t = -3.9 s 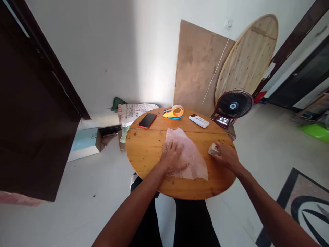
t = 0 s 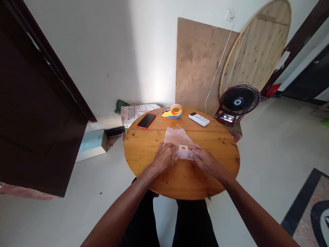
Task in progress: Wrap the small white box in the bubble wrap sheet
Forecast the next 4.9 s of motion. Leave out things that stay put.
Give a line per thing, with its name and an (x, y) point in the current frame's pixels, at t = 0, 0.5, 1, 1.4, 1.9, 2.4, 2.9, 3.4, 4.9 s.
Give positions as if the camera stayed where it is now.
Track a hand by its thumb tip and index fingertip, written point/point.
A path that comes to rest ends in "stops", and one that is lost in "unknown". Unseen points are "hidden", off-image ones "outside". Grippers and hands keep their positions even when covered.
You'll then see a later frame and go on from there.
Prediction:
left hand: (177, 157)/(179, 153) (182, 149)/(182, 146) (183, 151)/(180, 152) (182, 151)/(179, 153) (181, 152)/(181, 149) (178, 152)/(180, 148) (168, 150)/(167, 147) (168, 153)/(164, 154) (180, 150)/(182, 153)
right hand: (192, 154)/(187, 154) (191, 148)/(188, 151) (191, 150)/(190, 153) (192, 150)/(191, 153) (193, 149)/(193, 148) (187, 152)/(184, 151) (184, 155)/(182, 153) (184, 155)/(182, 154) (185, 154)/(182, 142)

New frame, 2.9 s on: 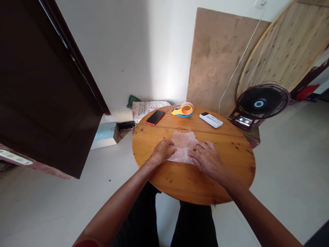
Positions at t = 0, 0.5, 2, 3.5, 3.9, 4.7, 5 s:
bubble wrap sheet: (185, 148) (183, 147) (190, 148) (195, 147) (192, 146) stops
left hand: (175, 150)/(174, 145) (175, 153)/(170, 153) (187, 151)/(190, 154) (191, 158)/(190, 160) (190, 159)/(194, 158) (194, 154)/(187, 156) (190, 157)/(187, 156)
right hand: (191, 156)/(190, 154) (191, 157)/(189, 155) (192, 156)/(190, 143) (199, 150)/(200, 144) (196, 148)/(193, 144) (194, 157)/(188, 144) (197, 152)/(189, 143)

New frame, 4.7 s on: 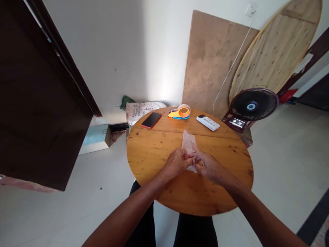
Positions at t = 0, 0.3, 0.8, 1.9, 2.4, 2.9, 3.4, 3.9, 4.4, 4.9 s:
bubble wrap sheet: (190, 151) (190, 151) (191, 151) (191, 151) (190, 151) (191, 150) (191, 160) (190, 164) (188, 165) (190, 167)
left hand: (194, 160)/(187, 163) (190, 163)/(187, 162) (190, 164)/(188, 163) (190, 164)/(195, 159) (192, 164)/(192, 165) (190, 163)/(193, 157) (189, 163)/(184, 145) (187, 164)/(190, 161) (180, 173)/(190, 162) (186, 169)/(193, 161)
right hand: (195, 163)/(188, 150) (198, 159)/(189, 148) (193, 141)/(194, 140) (192, 141)/(195, 144) (188, 141)/(192, 143) (192, 141)/(195, 142) (195, 157)/(194, 155) (196, 165)/(193, 167) (197, 175)/(191, 169) (197, 175)/(188, 166)

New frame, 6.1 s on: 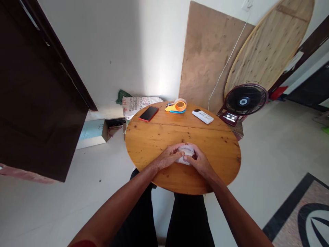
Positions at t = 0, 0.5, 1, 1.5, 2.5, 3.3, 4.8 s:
right hand: (185, 157)/(186, 145) (185, 155)/(185, 147) (186, 155)/(184, 147) (186, 155)/(184, 149) (188, 157)/(184, 152) (188, 157)/(188, 152) (189, 154)/(185, 146)

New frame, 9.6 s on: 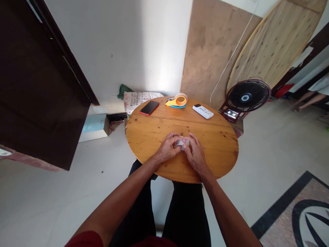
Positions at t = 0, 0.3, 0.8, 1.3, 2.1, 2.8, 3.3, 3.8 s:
left hand: (182, 146)/(185, 140) (182, 146)/(185, 140) (180, 146)/(184, 140) (179, 147)/(182, 139) (179, 147)/(181, 139) (179, 145)/(180, 139) (180, 145)/(180, 139) (182, 146)/(180, 137)
right hand: (186, 146)/(184, 138) (186, 146)/(186, 136) (186, 145)/(186, 137) (188, 144)/(186, 137) (191, 144)/(189, 137) (191, 144)/(190, 138) (185, 140)/(185, 136) (187, 136)/(185, 138)

